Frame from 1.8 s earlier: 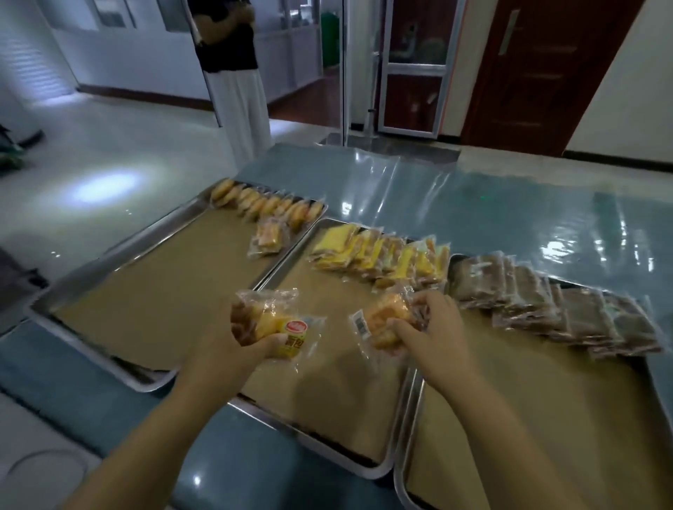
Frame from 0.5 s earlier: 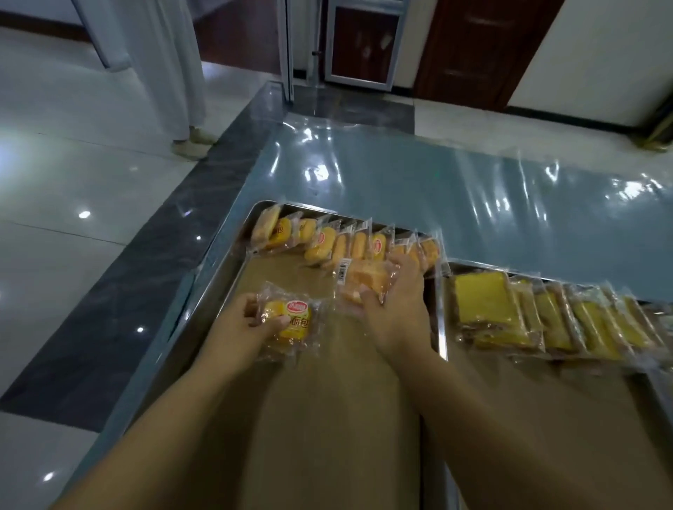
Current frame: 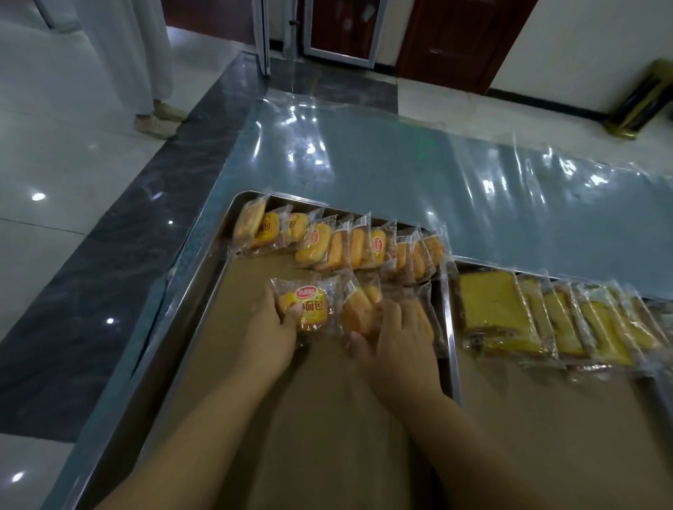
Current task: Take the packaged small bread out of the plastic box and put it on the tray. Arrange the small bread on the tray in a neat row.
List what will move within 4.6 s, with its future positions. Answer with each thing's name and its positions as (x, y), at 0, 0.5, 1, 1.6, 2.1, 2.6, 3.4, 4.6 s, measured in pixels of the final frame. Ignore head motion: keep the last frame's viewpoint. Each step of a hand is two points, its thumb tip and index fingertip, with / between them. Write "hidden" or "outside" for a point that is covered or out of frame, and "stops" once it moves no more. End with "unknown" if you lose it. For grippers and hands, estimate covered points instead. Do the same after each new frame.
packaged small bread: (305, 306) (339, 302) (336, 305) (336, 318) (336, 318) hidden hidden hidden
packaged small bread: (357, 308) (386, 302) (386, 305) (387, 309) (387, 309) hidden hidden hidden
left hand: (297, 300)/(277, 276) (332, 298)/(315, 278) (335, 312)/(311, 282) (501, 479)/(475, 434) outside outside outside outside
right hand: (351, 333)/(374, 305) (372, 327)/(400, 292) (393, 337)/(410, 299) outside/(612, 464) outside outside outside outside

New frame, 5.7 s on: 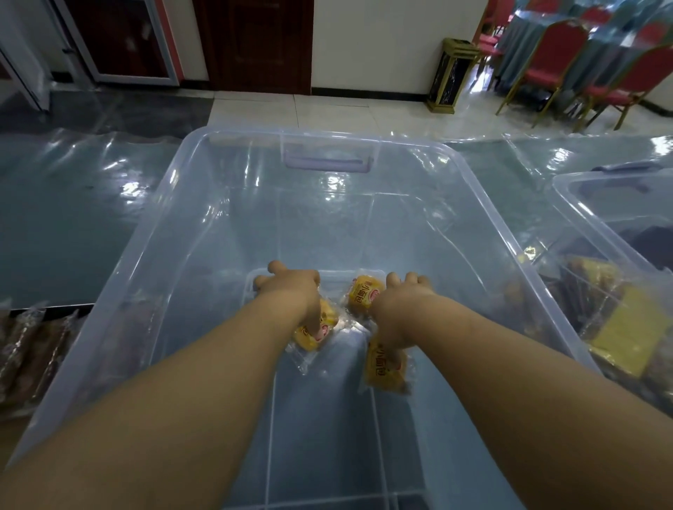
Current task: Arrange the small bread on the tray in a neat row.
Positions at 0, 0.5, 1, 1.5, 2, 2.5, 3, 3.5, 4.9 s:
packaged small bread: (316, 324) (297, 319) (283, 308) (271, 311) (279, 315) (276, 286) (278, 287) (277, 272) hidden
packaged small bread: hidden (361, 338) (353, 334) (351, 420) (334, 482) (336, 320) (323, 321) (357, 290) hidden
packaged small bread: (387, 367) (387, 367) (387, 367) (387, 367) (362, 467) (365, 327) (362, 328) hidden hidden
left hand: (320, 333)/(313, 291) (293, 326)/(299, 283) (277, 304)/(300, 264) (269, 315)/(287, 269) (270, 315)/(300, 276) (267, 276)/(290, 243) (268, 282)/(292, 242) (268, 264)/(288, 221) unknown
right hand: (386, 347)/(381, 311) (367, 348)/(350, 328) (356, 349)/(348, 293) (370, 415)/(321, 395) (342, 458)/(323, 428) (344, 307)/(348, 287) (324, 314)/(332, 288) (363, 269)/(371, 259) unknown

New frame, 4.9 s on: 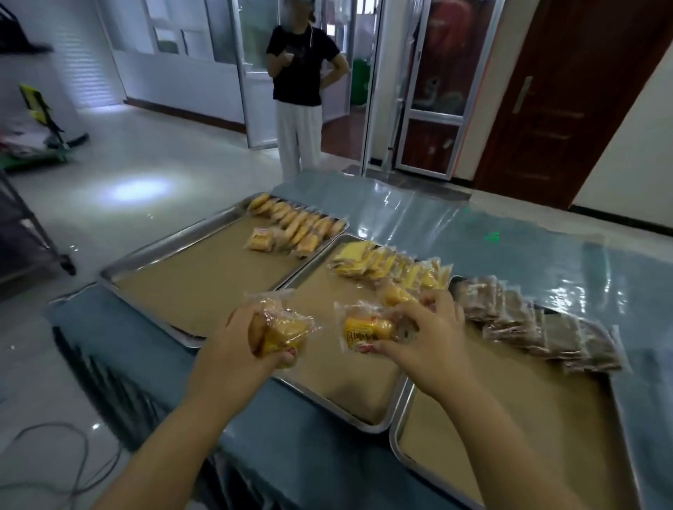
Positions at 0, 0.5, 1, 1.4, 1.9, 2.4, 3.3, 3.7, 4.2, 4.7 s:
packaged small bread: (262, 240) (262, 240) (262, 240) (262, 240) (262, 240) (262, 240) (262, 240) (262, 240) (266, 241) (221, 260)
packaged small bread: (284, 332) (198, 271) (216, 248) (236, 222) (253, 224) (243, 223) stops
packaged small bread: (260, 324) (181, 263) (205, 242) (228, 217) (235, 214) stops
packaged small bread: (396, 297) (284, 237) (254, 220) (259, 204) (264, 198) (270, 193) (238, 250) (237, 264) (251, 279) (243, 285)
packaged small bread: (366, 329) (264, 262) (235, 237) (246, 206) (263, 215) stops
left hand: (296, 363)/(282, 306) (199, 280)/(194, 240) (210, 244)/(211, 219) (229, 217)/(223, 194) (245, 210)/(247, 202) (230, 207)/(234, 202) (233, 238)/(234, 238) (240, 245)/(238, 242) (252, 248)/(263, 236) (210, 265)/(223, 256)
right hand: (373, 344)/(385, 315) (263, 269)/(273, 251) (231, 243)/(240, 230) (244, 208)/(253, 203) (262, 212)/(275, 213) (266, 199)/(267, 190) (235, 246)/(247, 253) (236, 258)/(253, 254) (250, 269)/(267, 267) (234, 275)/(259, 271)

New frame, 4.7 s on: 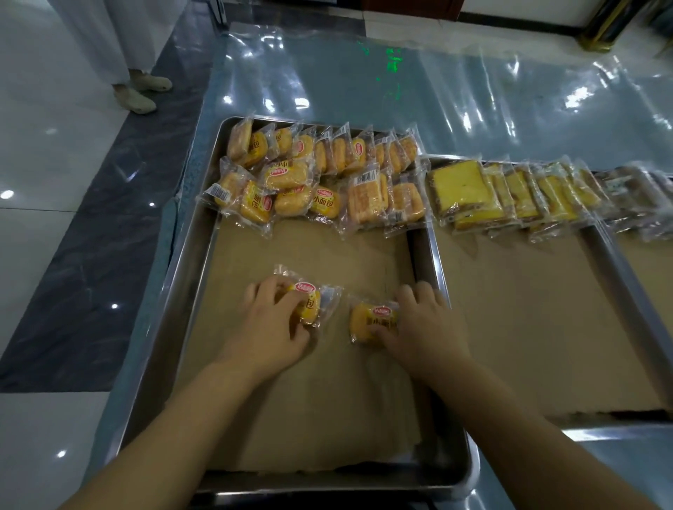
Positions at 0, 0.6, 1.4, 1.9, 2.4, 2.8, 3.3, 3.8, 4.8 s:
packaged small bread: (303, 301) (319, 378) (325, 427) stops
packaged small bread: (253, 203) (253, 203) (253, 203) (255, 197) (247, 219) (248, 301) (271, 343) (265, 357) (220, 429)
packaged small bread: (373, 323) (386, 389) (402, 424) stops
packaged small bread: (287, 175) (287, 175) (287, 175) (287, 175) (283, 174) (292, 206) (354, 325) (349, 327) (386, 356)
left hand: (302, 322)/(307, 294) (341, 396)/(327, 350) (284, 336)/(274, 331) (258, 206)/(239, 177) (231, 206)/(237, 186) (230, 279)/(244, 262) (277, 341)/(278, 307) (273, 367)/(280, 326) (249, 317)/(245, 291)
right hand: (370, 323)/(394, 292) (370, 415)/(378, 358) (357, 355)/(355, 327) (301, 196)/(320, 180) (292, 172)/(306, 167) (299, 206)/(310, 185) (350, 298)/(344, 266) (346, 343)/(334, 306) (331, 298)/(332, 287)

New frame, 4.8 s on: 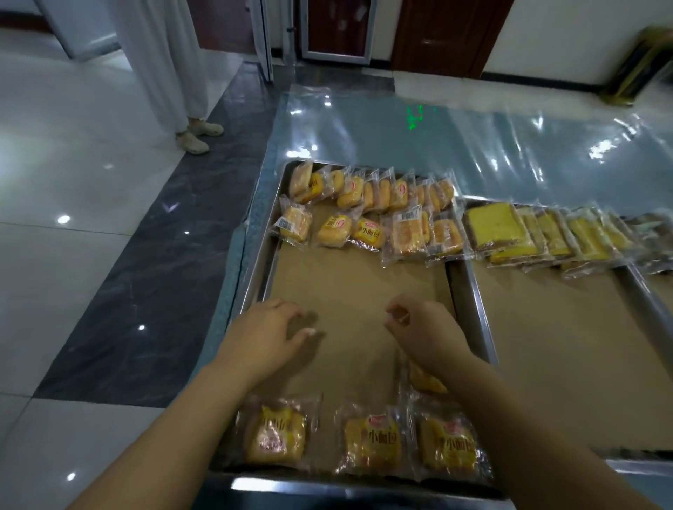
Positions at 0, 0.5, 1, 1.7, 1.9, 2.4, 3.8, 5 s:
packaged small bread: (408, 232) (408, 232) (408, 232) (408, 232) (408, 232) (408, 232) (408, 232) (375, 270)
packaged small bread: (369, 233) (369, 233) (369, 233) (369, 233) (369, 233) (369, 233) (369, 233) (328, 272)
packaged small bread: (293, 222) (295, 221) (302, 223) (324, 281) (326, 286) (328, 306) (289, 373) (289, 373)
packaged small bread: (335, 229) (332, 226) (338, 240) (391, 301) (397, 304) (387, 303) (369, 379) (369, 379)
left hand: (315, 327)/(309, 305) (296, 226)/(274, 207) (280, 231)/(286, 229) (329, 283)/(328, 272) (341, 290)/(320, 281) (343, 309)/(328, 289) (342, 294)/(334, 278) (320, 275)/(311, 250)
right hand: (383, 316)/(384, 307) (333, 236)/(356, 229) (351, 250)/(353, 224) (412, 294)/(412, 277) (417, 295)/(425, 276) (389, 304)/(388, 282) (395, 301)/(397, 286) (375, 272)/(396, 259)

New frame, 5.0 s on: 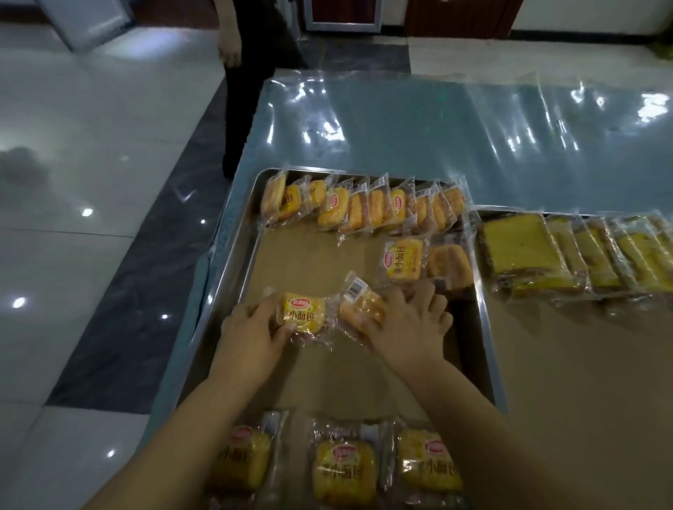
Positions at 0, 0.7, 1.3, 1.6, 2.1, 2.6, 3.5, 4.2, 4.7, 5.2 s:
packaged small bread: (363, 307) (366, 340) (360, 355) (364, 339) (355, 345) (351, 366) stops
packaged small bread: (303, 313) (286, 334) (274, 355) (274, 355) (272, 359) (273, 362) (251, 361) stops
packaged small bread: (404, 259) (404, 259) (404, 259) (404, 259) (404, 259) (404, 259) (401, 263) (330, 297) (331, 299) (323, 304)
packaged small bread: (450, 266) (450, 266) (450, 266) (450, 266) (450, 266) (450, 266) (443, 266) (413, 338) (412, 335) (412, 349)
left hand: (291, 320)/(281, 287) (290, 351)/(289, 318) (289, 375)/(278, 339) (287, 374)/(277, 342) (286, 382)/(276, 344) (287, 366)/(277, 333) (408, 281)/(391, 247) (327, 309)/(326, 275) (341, 310)/(332, 277) (365, 401)/(361, 355)
right hand: (360, 314)/(388, 293) (363, 387)/(356, 359) (344, 350)/(368, 334) (351, 377)/(330, 374) (366, 378)/(342, 337) (374, 356)/(355, 337) (445, 264)/(465, 251) (410, 366)/(403, 325) (396, 341)/(416, 313) (398, 357)/(425, 330)

